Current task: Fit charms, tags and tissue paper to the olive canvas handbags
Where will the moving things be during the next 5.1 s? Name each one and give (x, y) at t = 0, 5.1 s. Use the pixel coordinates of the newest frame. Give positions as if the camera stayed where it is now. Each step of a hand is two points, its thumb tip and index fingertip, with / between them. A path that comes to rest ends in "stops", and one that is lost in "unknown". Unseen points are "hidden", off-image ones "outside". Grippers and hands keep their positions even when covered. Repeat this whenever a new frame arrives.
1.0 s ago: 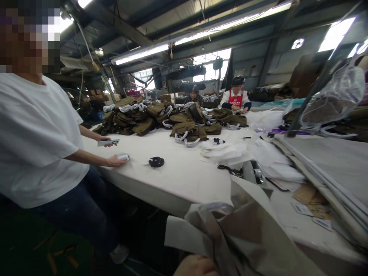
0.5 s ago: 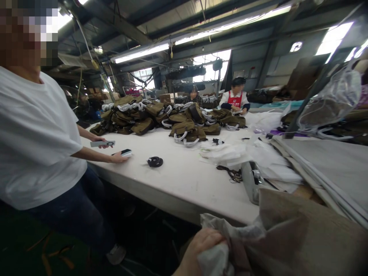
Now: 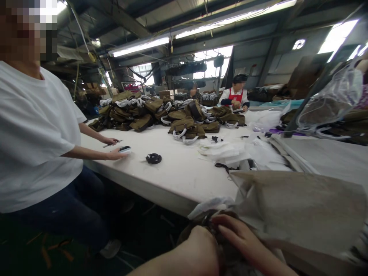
olive canvas handbag with white-wrapped handles: (207, 228) (199, 231)
left hand: (226, 265)/(223, 262) (237, 271)/(233, 232)

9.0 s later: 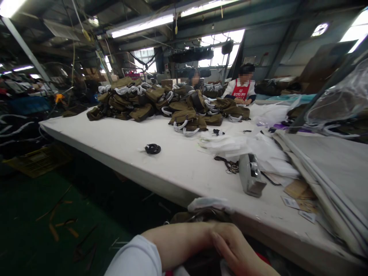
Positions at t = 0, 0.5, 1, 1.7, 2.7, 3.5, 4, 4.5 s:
olive canvas handbag with white-wrapped handles: (201, 228) (215, 245) (205, 237) (215, 246) (206, 224) (201, 226) (194, 227) (213, 238)
tissue paper sheet: hidden (209, 249) (203, 230) (225, 238) hidden hidden hidden hidden
right hand: (213, 232)/(220, 253) (229, 243)/(217, 232) (220, 240)/(209, 225) (198, 245)/(187, 239) (239, 219)/(231, 215) (237, 223)/(225, 217) (233, 225)/(222, 217) (273, 234)/(262, 225)

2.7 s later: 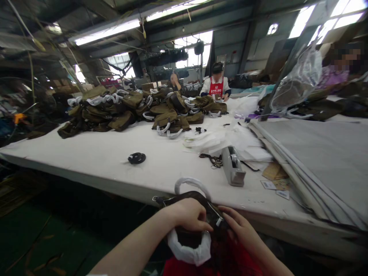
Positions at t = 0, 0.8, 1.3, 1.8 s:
olive canvas handbag with white-wrapped handles: (193, 226) (186, 230) (180, 233) (201, 238)
left hand: (211, 227)/(202, 222) (217, 232)/(215, 231) (204, 220)/(206, 216) (162, 207)/(165, 206)
right hand: (222, 213)/(217, 209) (217, 219)/(209, 214) (213, 223)/(205, 216) (252, 220)/(243, 213)

